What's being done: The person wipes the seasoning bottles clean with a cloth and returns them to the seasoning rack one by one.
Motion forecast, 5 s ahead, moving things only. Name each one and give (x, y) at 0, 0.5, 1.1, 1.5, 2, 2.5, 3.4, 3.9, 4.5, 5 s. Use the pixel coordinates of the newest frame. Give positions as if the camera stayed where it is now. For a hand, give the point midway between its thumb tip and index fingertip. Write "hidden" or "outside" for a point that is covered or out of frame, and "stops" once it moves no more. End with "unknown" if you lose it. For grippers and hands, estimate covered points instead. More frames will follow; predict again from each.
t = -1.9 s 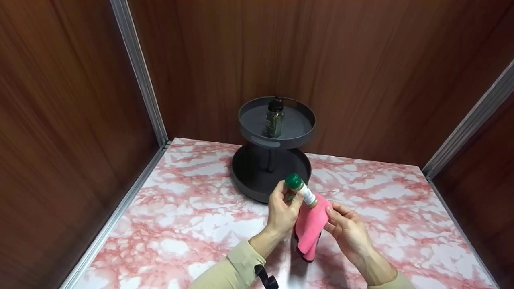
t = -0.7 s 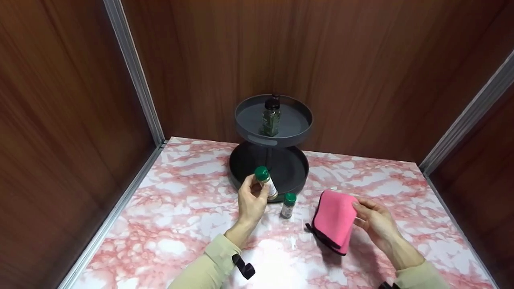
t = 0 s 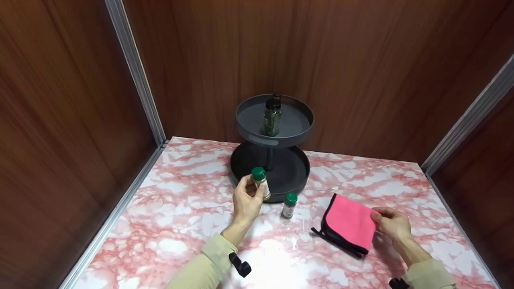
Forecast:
small green-capped seasoning bottle: (261, 183) (255, 182) (249, 178) (247, 172) (243, 167) (243, 165) (247, 163) stops
left hand: (266, 179) (260, 179) (254, 174) (250, 168) (246, 163) (247, 161) (250, 164) (251, 164) (250, 163) (250, 157)
right hand: (374, 209) (376, 207) (340, 198) (296, 199) (259, 203) (257, 196) (263, 189) stops

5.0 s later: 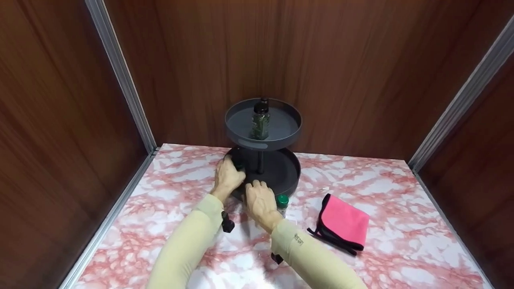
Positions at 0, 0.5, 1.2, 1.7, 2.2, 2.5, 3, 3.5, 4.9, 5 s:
pink cloth with black trim: (343, 222) (343, 222) (343, 222) (343, 222) (343, 222) (343, 222) (344, 218) (344, 218) (320, 203) (317, 205)
left hand: (241, 161) (242, 165) (258, 182) (269, 199) (279, 208) (285, 209) (289, 205) (289, 205) (298, 207) (297, 207)
right hand: (252, 190) (259, 185) (294, 179) (324, 190) (355, 201) (366, 210) (365, 214) (366, 215) (324, 189) (318, 190)

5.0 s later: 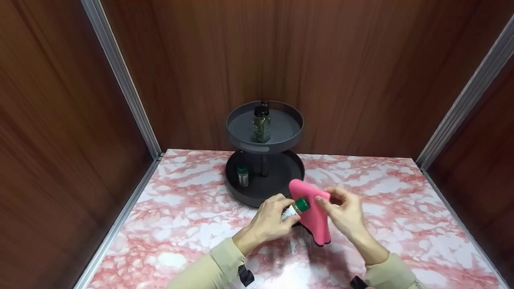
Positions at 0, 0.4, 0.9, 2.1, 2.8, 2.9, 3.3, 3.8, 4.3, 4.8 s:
small green-capped seasoning bottle: (295, 209) (289, 210) (295, 215) (293, 210) (295, 210) (295, 209) (295, 205) (296, 196) stops
pink cloth with black trim: (313, 211) (311, 217) (315, 221) (312, 221) (316, 220) (315, 220) (310, 213) (308, 214) (306, 227) (307, 207)
left hand: (301, 210) (295, 211) (302, 215) (300, 214) (303, 211) (303, 210) (303, 201) (305, 193) (302, 189) (305, 192)
right hand: (321, 192) (314, 205) (315, 201) (317, 202) (320, 196) (321, 195) (320, 189) (312, 195) (311, 204) (313, 185)

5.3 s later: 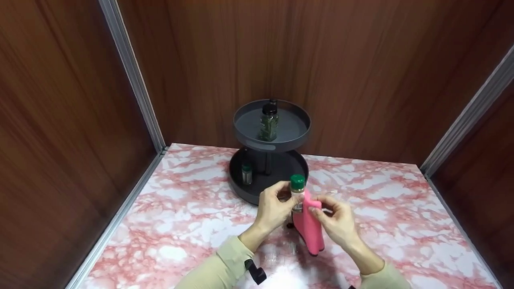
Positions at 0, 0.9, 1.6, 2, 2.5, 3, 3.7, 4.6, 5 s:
small green-capped seasoning bottle: (298, 192) (300, 201) (280, 207) (271, 216) (266, 217) (267, 217) (271, 212) (292, 204) (286, 198)
pink cloth with black trim: (310, 222) (314, 212) (313, 220) (317, 222) (320, 223) (318, 224) (314, 221) (306, 220) (303, 229)
left hand: (306, 188) (309, 197) (289, 203) (279, 212) (273, 215) (273, 216) (276, 209) (298, 203) (292, 198)
right hand: (313, 201) (319, 189) (325, 199) (329, 199) (332, 201) (331, 202) (328, 200) (309, 197) (304, 209)

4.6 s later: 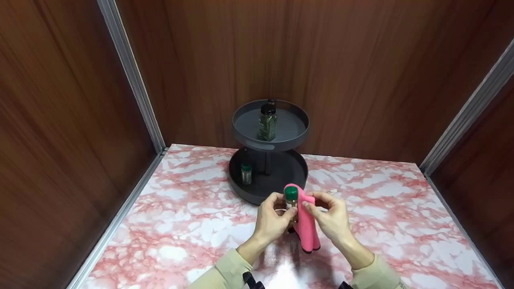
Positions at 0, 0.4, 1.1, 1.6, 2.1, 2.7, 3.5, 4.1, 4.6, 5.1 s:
small green-capped seasoning bottle: (292, 203) (286, 197) (293, 205) (289, 198) (291, 203) (291, 203) (284, 201) (266, 211) (259, 215) (260, 215)
pink cloth with black trim: (305, 219) (303, 228) (308, 215) (307, 225) (306, 227) (306, 220) (303, 232) (306, 224) stops
left hand: (297, 202) (292, 197) (298, 205) (295, 196) (296, 201) (297, 203) (290, 199) (271, 208) (265, 213) (264, 215)
right hand: (308, 196) (303, 208) (309, 190) (306, 202) (308, 201) (305, 202) (306, 209) (317, 204) stops

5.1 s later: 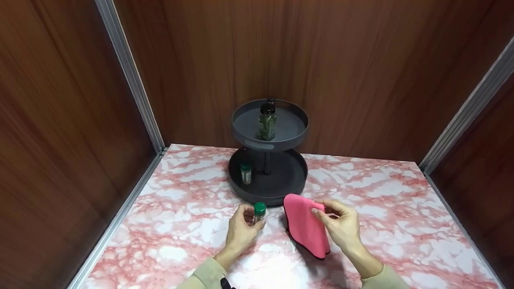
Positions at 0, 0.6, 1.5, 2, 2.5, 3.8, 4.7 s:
small green-capped seasoning bottle: (259, 214) (262, 210) (282, 198) (283, 194) (289, 202) (280, 196) (257, 212)
pink cloth with black trim: (307, 225) (306, 224) (298, 216) (297, 230) (303, 218) (300, 230) (304, 223)
left hand: (264, 214) (266, 208) (289, 197) (288, 192) (295, 201) (284, 194) (260, 211)
right hand: (318, 203) (318, 201) (299, 194) (299, 205) (306, 191) (305, 207) (313, 202)

